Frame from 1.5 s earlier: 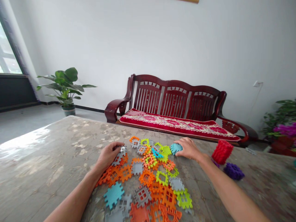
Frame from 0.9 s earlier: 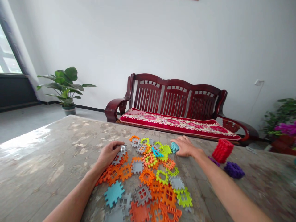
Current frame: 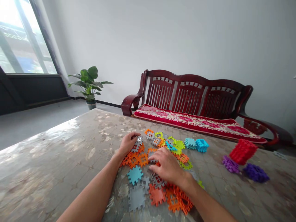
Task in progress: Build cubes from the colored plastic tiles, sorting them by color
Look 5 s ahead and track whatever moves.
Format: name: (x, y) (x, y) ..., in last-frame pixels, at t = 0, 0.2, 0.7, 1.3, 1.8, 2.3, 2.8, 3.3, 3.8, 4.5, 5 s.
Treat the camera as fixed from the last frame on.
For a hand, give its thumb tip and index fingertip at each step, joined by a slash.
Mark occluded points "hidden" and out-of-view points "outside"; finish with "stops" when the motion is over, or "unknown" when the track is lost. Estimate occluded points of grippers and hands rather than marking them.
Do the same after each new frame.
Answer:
light blue solid tile: (135, 175) (135, 175) (136, 176) (140, 171) (168, 149) (190, 142) stops
lime green window tile: (198, 188) (198, 188) (198, 188) (198, 188) (198, 188) (198, 188) (197, 187) (187, 168) (175, 158) stops
left hand: (137, 138)/(140, 136) (136, 138)/(139, 135) (137, 136)/(137, 134) (138, 136)/(138, 134) (138, 136)/(138, 135) (138, 137)/(138, 135) (140, 137)/(139, 134) (145, 135)/(145, 133) (146, 139)/(147, 134) (146, 141)/(147, 138) (146, 140)/(147, 138)
right hand: (151, 167)/(148, 161) (137, 177)/(133, 169) (138, 182)/(135, 174) (146, 179)/(142, 168) (171, 156)/(165, 142) (191, 141)/(191, 137) (191, 200)/(185, 165) (178, 167)/(177, 163) (180, 148)/(176, 146) (178, 149)/(172, 146) (176, 151)/(173, 149)

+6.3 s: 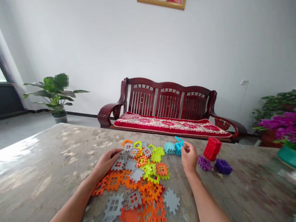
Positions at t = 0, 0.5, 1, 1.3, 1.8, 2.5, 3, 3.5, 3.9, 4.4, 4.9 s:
stack of bright blue tiles: (179, 150) (179, 150) (179, 150) (179, 150) (180, 148) (183, 147) stops
right hand: (183, 146)/(183, 144) (185, 148)/(184, 145) (183, 149)/(184, 146) (179, 153)/(190, 144) (178, 153)/(190, 144) (182, 151)/(192, 146) (186, 153)/(195, 146) (169, 154)/(178, 144) (168, 150)/(177, 141) (172, 149)/(181, 141) (167, 164)/(173, 151)

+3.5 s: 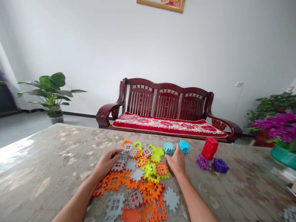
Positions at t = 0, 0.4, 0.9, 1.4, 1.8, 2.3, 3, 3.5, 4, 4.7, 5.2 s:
left hand: (121, 155)/(123, 152) (121, 154)/(123, 151) (121, 154)/(123, 152) (120, 154)/(122, 150) (119, 154)/(121, 150) (120, 154)/(123, 151) (122, 151)/(123, 148) (120, 150)/(121, 147) (118, 148)/(120, 145) (144, 137)/(145, 135) unknown
right hand: (168, 154)/(177, 144) (168, 151)/(176, 141) (171, 149)/(180, 142) (166, 163)/(172, 151) outside/(131, 196) (139, 171)/(138, 176) (120, 195)/(119, 192) (172, 160)/(168, 160) (172, 157)/(168, 158) (171, 157)/(167, 159) (169, 158)/(166, 159)

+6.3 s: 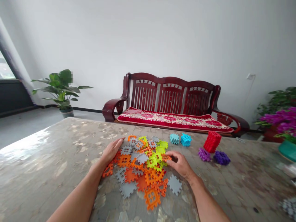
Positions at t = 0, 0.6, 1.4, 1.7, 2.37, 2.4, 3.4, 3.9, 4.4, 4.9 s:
orange window tile: (151, 176) (151, 176) (155, 170) (163, 162) (180, 154) stops
orange window tile: (152, 198) (152, 198) (152, 198) (152, 198) (152, 198) (152, 198) (152, 198) (152, 194) (157, 185) (149, 174)
right hand: (167, 161)/(166, 156) (165, 167)/(164, 168) (161, 177)/(155, 166) (169, 167)/(165, 159) (181, 157)/(180, 149) (181, 157)/(180, 150) (162, 212)/(159, 180) (158, 194)/(156, 180) (158, 193)/(156, 174) (149, 182)/(152, 172)

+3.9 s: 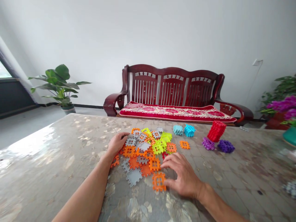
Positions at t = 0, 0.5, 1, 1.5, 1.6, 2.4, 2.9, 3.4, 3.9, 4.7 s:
orange window tile: (159, 181) (163, 173) (155, 164) (155, 154) (155, 147) (157, 140) (155, 138) (186, 139) (184, 144) (185, 141)
left hand: (127, 137)/(130, 135) (128, 136)/(130, 135) (128, 136)/(131, 135) (130, 137)/(133, 135) (130, 136)/(133, 134) (132, 136)/(135, 134) (131, 135)/(134, 134) (131, 136)/(135, 135) (132, 136)/(135, 136) (136, 136)/(138, 131)
right hand: (165, 181)/(162, 168) (165, 180)/(161, 163) (155, 170)/(158, 161) (159, 152)/(156, 154) (161, 144)/(158, 145) (161, 143)/(160, 135) (157, 138)/(155, 135) (191, 135)/(187, 135) (186, 142)/(189, 138) (183, 142)/(184, 136)

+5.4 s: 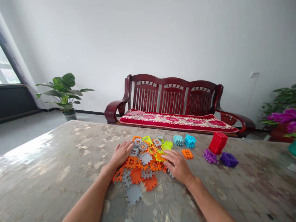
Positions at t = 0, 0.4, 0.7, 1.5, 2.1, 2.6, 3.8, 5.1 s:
lime green window tile: (160, 157) (160, 157) (160, 157) (160, 157) (160, 157) (160, 157) (160, 163) (166, 155)
orange lattice tile: (172, 154) (172, 152) (171, 152) (169, 154) (169, 154) (187, 151) stops
right hand: (165, 161)/(161, 156) (175, 149)/(172, 146) (172, 151)/(171, 144) (169, 156)/(170, 146) (169, 155)/(173, 143) (186, 151)/(195, 143) (163, 168)/(158, 157) (165, 157)/(169, 145)

